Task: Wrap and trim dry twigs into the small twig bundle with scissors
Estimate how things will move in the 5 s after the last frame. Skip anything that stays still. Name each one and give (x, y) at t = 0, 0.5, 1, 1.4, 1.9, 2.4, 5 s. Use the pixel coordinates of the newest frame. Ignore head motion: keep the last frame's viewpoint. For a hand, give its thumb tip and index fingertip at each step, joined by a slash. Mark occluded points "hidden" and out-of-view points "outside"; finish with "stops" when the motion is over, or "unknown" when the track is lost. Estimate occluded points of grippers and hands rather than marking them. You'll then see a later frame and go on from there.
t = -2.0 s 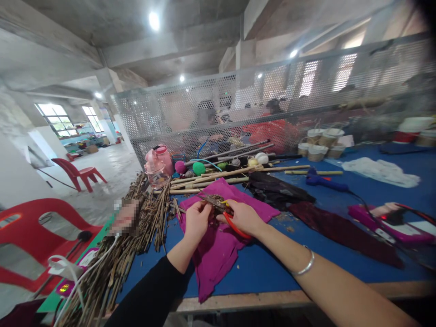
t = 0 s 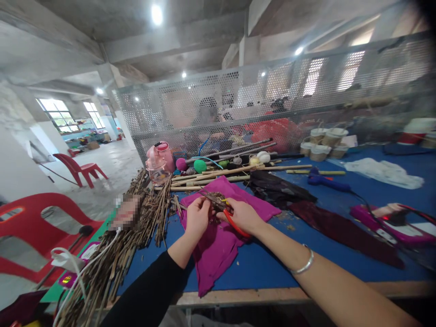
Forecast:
left hand: (212, 199)/(213, 201) (214, 200)/(215, 202) (210, 199)/(211, 203) (209, 198)/(209, 198) (210, 202)/(214, 200) (209, 201)/(212, 204) (158, 214)/(156, 218)

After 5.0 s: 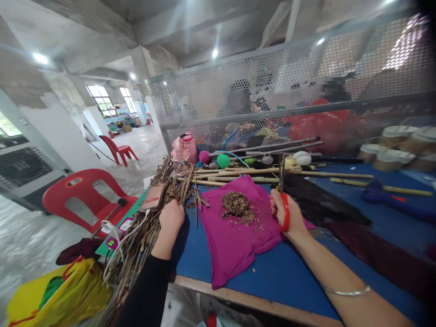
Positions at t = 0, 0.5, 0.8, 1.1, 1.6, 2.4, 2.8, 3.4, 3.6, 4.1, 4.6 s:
red and yellow handled scissors: hidden hidden hidden (276, 199) (260, 208) (284, 196) (298, 194) (318, 187) (308, 189) (302, 195) (296, 194)
long dry twig: hidden hidden hidden (209, 204) (211, 208) (215, 214) (234, 204) (241, 194) (241, 196) stops
left hand: (180, 204)/(178, 208) (180, 199)/(179, 200) (179, 202)/(180, 200) (194, 214)/(196, 212) (186, 205)/(186, 202) (208, 209)/(208, 205) (229, 198)/(227, 196) (229, 191)/(230, 193) (232, 196)/(232, 193) (237, 198)/(235, 194) (251, 202)/(251, 193)

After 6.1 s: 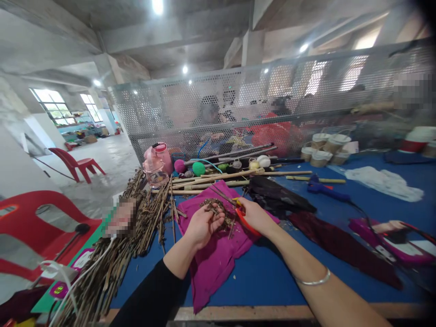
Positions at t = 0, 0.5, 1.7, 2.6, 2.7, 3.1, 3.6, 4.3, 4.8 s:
red and yellow handled scissors: (237, 210) (237, 209) (237, 210) (234, 218) (234, 218) (237, 215) (236, 218) (247, 210) (232, 203)
long dry twig: (231, 224) (229, 225) (232, 225) (235, 216) (235, 216) (235, 219) (235, 221) (234, 225) (232, 225)
left hand: (215, 211)/(215, 205) (225, 216)/(225, 217) (219, 209)/(218, 212) (207, 207)/(210, 207) (207, 207)/(210, 207) (209, 206)/(211, 205) (210, 207)/(211, 209) (205, 213)/(208, 202) (225, 230)/(229, 228)
right hand: (237, 212)/(234, 208) (225, 214)/(225, 210) (223, 213)/(228, 210) (225, 225)/(233, 221) (226, 225)/(235, 224) (229, 220)/(239, 220) (229, 227)/(231, 218) (235, 216)/(247, 219) (234, 207)/(235, 204)

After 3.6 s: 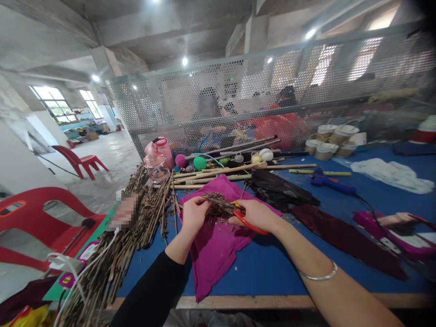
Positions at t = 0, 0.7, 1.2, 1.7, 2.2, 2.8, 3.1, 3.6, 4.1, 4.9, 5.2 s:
red and yellow handled scissors: (237, 212) (249, 203) (234, 197) (235, 199) (236, 201) (236, 210) (236, 212) (235, 197) (255, 205) (246, 213) (244, 216)
long dry twig: (236, 214) (235, 218) (234, 219) (233, 232) (233, 252) (237, 255) (238, 256) (235, 259) (235, 266) (241, 271) (244, 270)
left hand: (212, 201)/(213, 203) (206, 207)/(210, 196) (227, 223)/(231, 221) (228, 212)/(231, 212) (224, 205)/(225, 206) (227, 208)/(229, 207) (228, 208)/(229, 208) (228, 210)/(229, 211) (230, 212)/(231, 213) (234, 215)/(235, 217) (234, 215)/(235, 218)
right hand: (230, 220)/(233, 212) (236, 209)/(248, 212) (236, 201)/(236, 198) unknown

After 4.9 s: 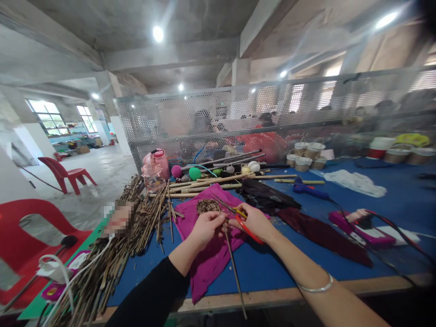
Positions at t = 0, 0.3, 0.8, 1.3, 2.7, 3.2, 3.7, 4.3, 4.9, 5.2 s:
long dry twig: (235, 267) (238, 266) (245, 270) (244, 267) (242, 264) (241, 264) (242, 264) (238, 265) (237, 262) (235, 262)
right hand: (231, 223)/(237, 216) (229, 225)/(234, 218) (228, 225)/(231, 221) (226, 222)/(236, 227) (229, 225)/(233, 221) (229, 226)/(231, 220) (226, 224)/(235, 226) (227, 226)/(232, 221) (227, 226)/(234, 222) (227, 225)/(235, 226)

